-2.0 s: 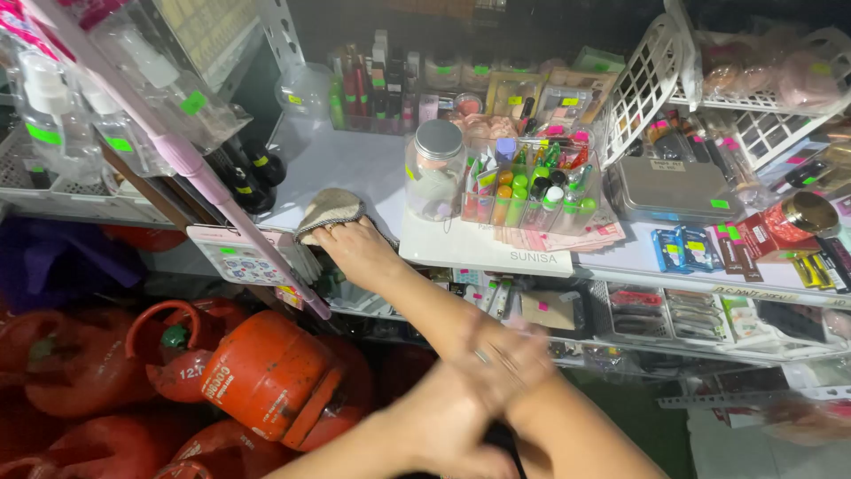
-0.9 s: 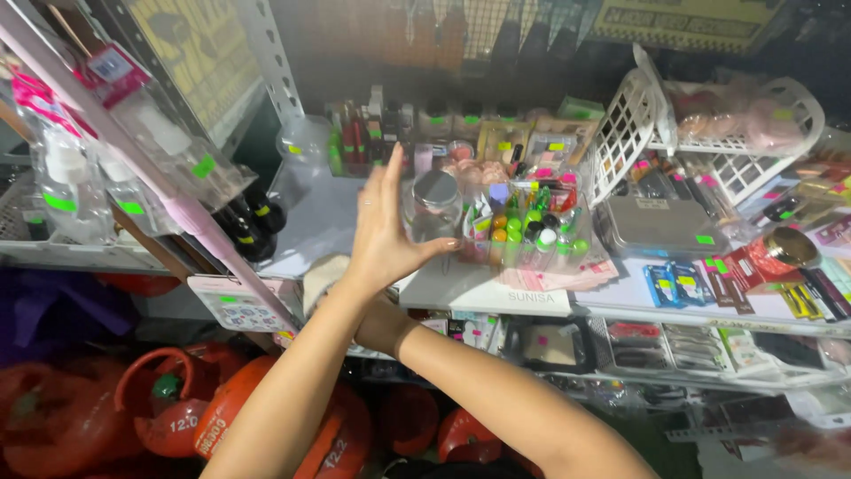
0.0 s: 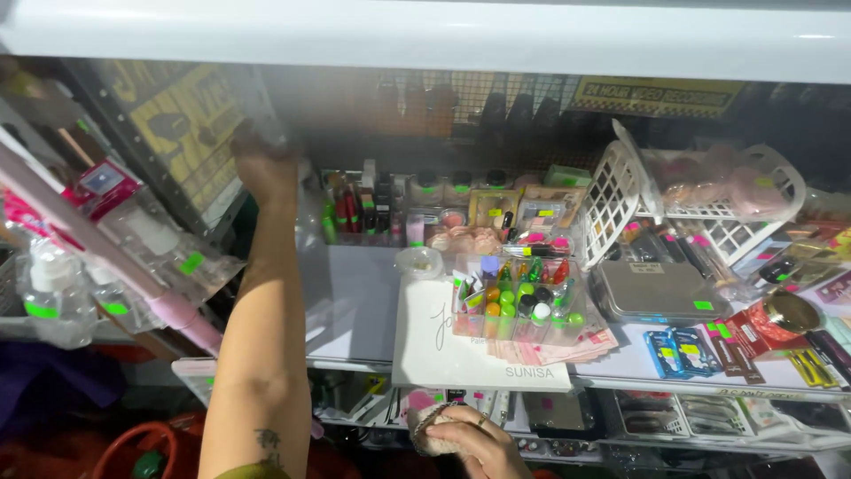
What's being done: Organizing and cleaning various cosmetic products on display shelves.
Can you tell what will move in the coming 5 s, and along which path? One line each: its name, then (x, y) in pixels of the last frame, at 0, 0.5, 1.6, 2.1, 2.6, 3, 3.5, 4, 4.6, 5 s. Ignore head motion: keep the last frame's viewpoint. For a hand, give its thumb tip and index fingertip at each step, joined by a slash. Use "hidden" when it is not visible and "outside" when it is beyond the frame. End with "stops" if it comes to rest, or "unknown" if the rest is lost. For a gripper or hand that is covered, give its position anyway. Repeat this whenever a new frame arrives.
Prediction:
beige striped cleaning cloth: (428, 428) (451, 419) (456, 412) (480, 444) (582, 353) (549, 362) (405, 359) (399, 366) (402, 355) (466, 294)
clear bin of green and orange tubes: (513, 298) (513, 298) (513, 298) (513, 298) (515, 293) (502, 280) (341, 292) (338, 295) (332, 290) (344, 288)
left hand: (246, 130)/(247, 120) (298, 135)/(263, 126) (290, 129)/(246, 110) (476, 347)/(458, 294) (459, 285)/(445, 271) (451, 281)/(431, 260) (261, 290)/(279, 285) (271, 302)/(259, 291) (332, 327)/(267, 313) (351, 330)/(280, 317)
right hand: (472, 447)/(438, 433) (490, 444)/(460, 422) (478, 442)/(459, 415) (491, 405)/(488, 370) (585, 325)/(593, 281) (537, 337)/(538, 281) (385, 333)/(401, 274) (381, 351)/(391, 289) (390, 336)/(390, 281) (430, 227)/(448, 238)

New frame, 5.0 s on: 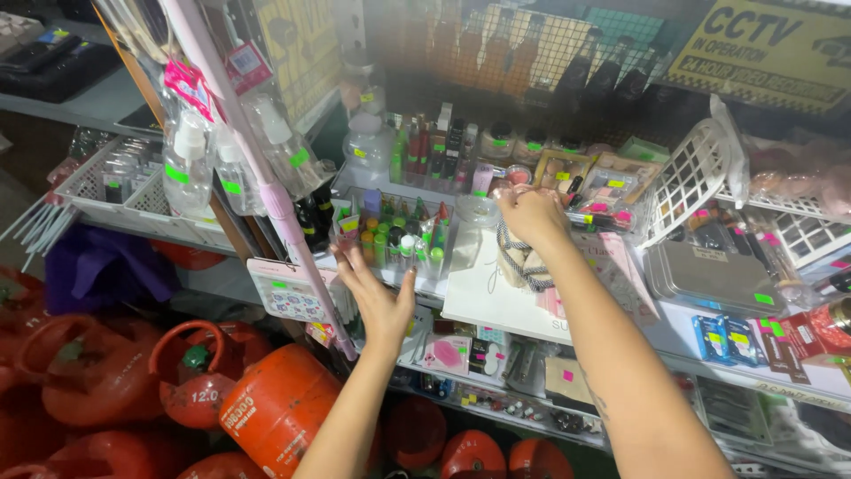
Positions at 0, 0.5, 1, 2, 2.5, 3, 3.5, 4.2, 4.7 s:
small clear round plastic tub: (479, 210) (482, 212) (421, 136) (371, 128) stops
left hand: (410, 271)/(350, 246) (452, 261)/(436, 222) (425, 142)/(406, 123) (374, 161)/(375, 151) (398, 169)/(397, 162) (421, 173)/(423, 165) (428, 181)/(432, 168) (433, 181)/(424, 168) (426, 183)/(419, 165)
right hand: (500, 189)/(513, 204) (501, 223)/(513, 224) (513, 218)/(519, 217) (511, 226)/(515, 225) stops

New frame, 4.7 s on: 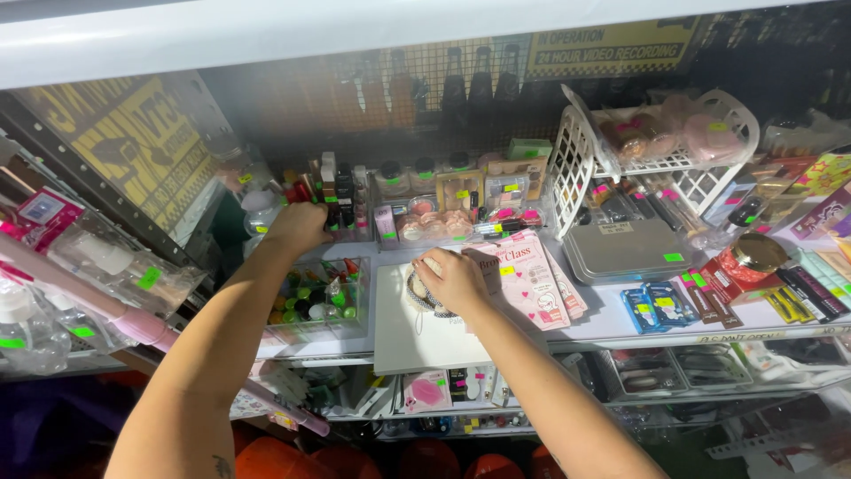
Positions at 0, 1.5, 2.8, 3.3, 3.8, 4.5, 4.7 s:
beige striped cleaning cloth: (425, 287) (576, 384) (595, 396) (502, 276) (518, 307) (523, 287) (530, 284)
clear acrylic lipstick organizer: (334, 206) (425, 271) (422, 264) (414, 275) (417, 268) stops
pink and white lip tint box: hidden (464, 271) (465, 260) stops
left hand: (330, 240)/(318, 224) (427, 314)/(408, 299) (413, 297)/(415, 273) (429, 347)/(411, 309) (431, 341)/(429, 315) (439, 313)/(430, 289) (480, 326)/(449, 277)
right hand: (416, 264)/(421, 262) (567, 318)/(567, 322) (593, 340)/(585, 345) (483, 289)/(502, 244) (459, 296)/(449, 201) (519, 289)/(509, 239) (528, 266)/(525, 248)

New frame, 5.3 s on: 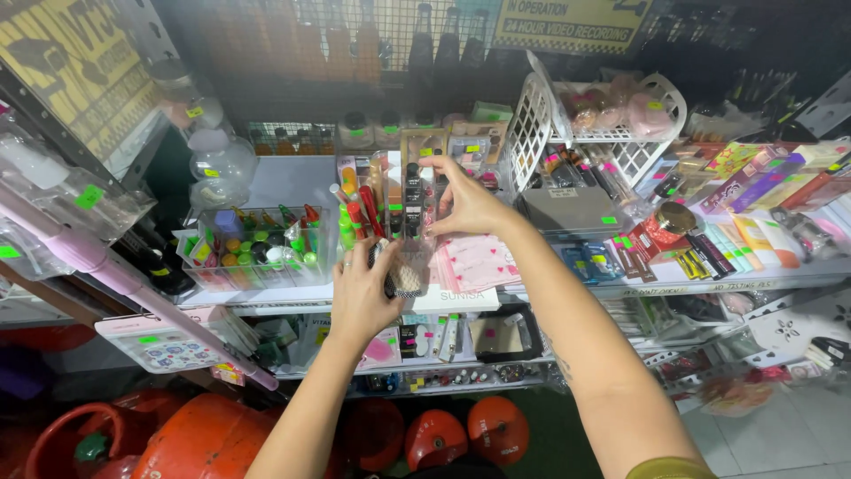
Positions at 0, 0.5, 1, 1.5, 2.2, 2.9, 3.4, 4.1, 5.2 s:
beige striped cleaning cloth: (403, 271) (405, 267) (404, 264) (404, 262) (403, 260) stops
pink and white lip tint box: (426, 202) (425, 204) (425, 206) (421, 210) (416, 210) (416, 205) (417, 202) (423, 163) hidden
left hand: (394, 296)/(398, 240) (401, 286)/(394, 235) (400, 284)/(390, 239) (386, 271)/(382, 248) (386, 270)/(382, 247) (383, 257)/(382, 243) (390, 254)/(385, 242) stops
right hand: (428, 237)/(420, 162) (436, 290)/(444, 253) (429, 283)/(449, 244) (442, 276)/(451, 246) (427, 266)/(429, 240) (414, 242)/(407, 172) (414, 241)/(414, 190) (425, 167)/(420, 139) (418, 236)/(418, 203)

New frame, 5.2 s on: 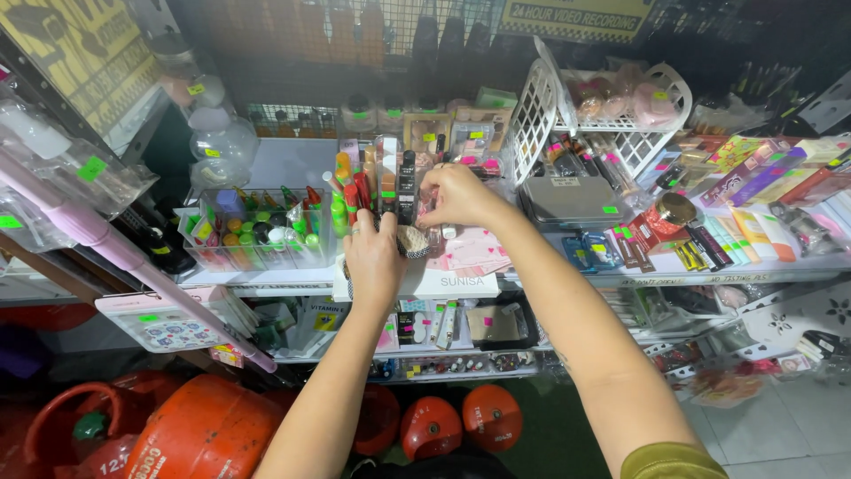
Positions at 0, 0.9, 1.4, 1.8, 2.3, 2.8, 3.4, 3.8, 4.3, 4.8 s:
beige striped cleaning cloth: (411, 242) (409, 243) (412, 243) (412, 242) (413, 240) (411, 242) (412, 242) (410, 239) (406, 239) (386, 236)
pink and white lip tint box: (427, 204) (462, 213) (460, 218) (460, 218) (460, 218) (460, 218) hidden hidden hidden hidden
black cosmetic box: (407, 180) (405, 181) (405, 180) (408, 176) (421, 147) (494, 224) (489, 214) stops
pink tube with green sticker: hidden hidden hidden hidden hidden hidden (436, 183) (422, 190) (471, 208) hidden
pink lipstick with black cap: hidden hidden hidden hidden (407, 215) (406, 216) (406, 216) (415, 220) (425, 225) (435, 230)
left hand: (398, 245)/(391, 229) (396, 245)/(390, 230) (396, 247)/(391, 230) (402, 248)/(392, 227) (403, 251)/(391, 227) (397, 249)/(391, 228) (400, 249)/(390, 228) (398, 248)/(388, 220) (395, 250)/(388, 222) (392, 235)/(374, 218)
right hand: (424, 224)/(425, 190) (466, 207)/(453, 178) (479, 209)/(468, 182) (404, 205)/(404, 147) (422, 165)/(421, 106) (495, 209)/(475, 186) (436, 192)/(443, 177) (428, 180)/(431, 175) (466, 193)/(483, 196) (435, 227)/(436, 213)

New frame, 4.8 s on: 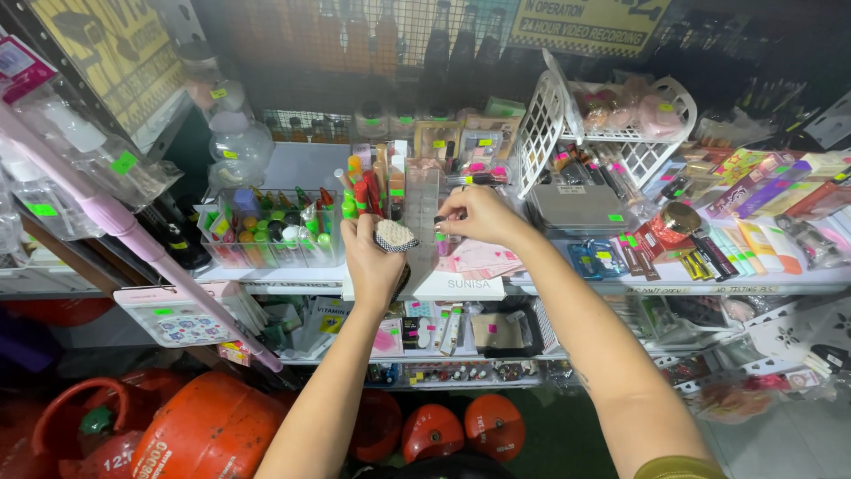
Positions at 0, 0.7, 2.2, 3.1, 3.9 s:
beige striped cleaning cloth: (394, 239) (386, 238) (408, 253) stops
red lip gloss with white cap: (398, 173) (398, 175) (394, 185) (521, 194) (517, 235)
red cosmetic tube: (372, 190) (374, 192) hidden (391, 201) (388, 199)
left hand: (399, 239)/(382, 222) (393, 236)/(374, 222) (405, 258)/(392, 236) stops
right hand: (441, 232)/(442, 218) (447, 224)/(446, 209) (398, 208)/(400, 133) (516, 193)/(506, 164) (500, 217)/(493, 208)

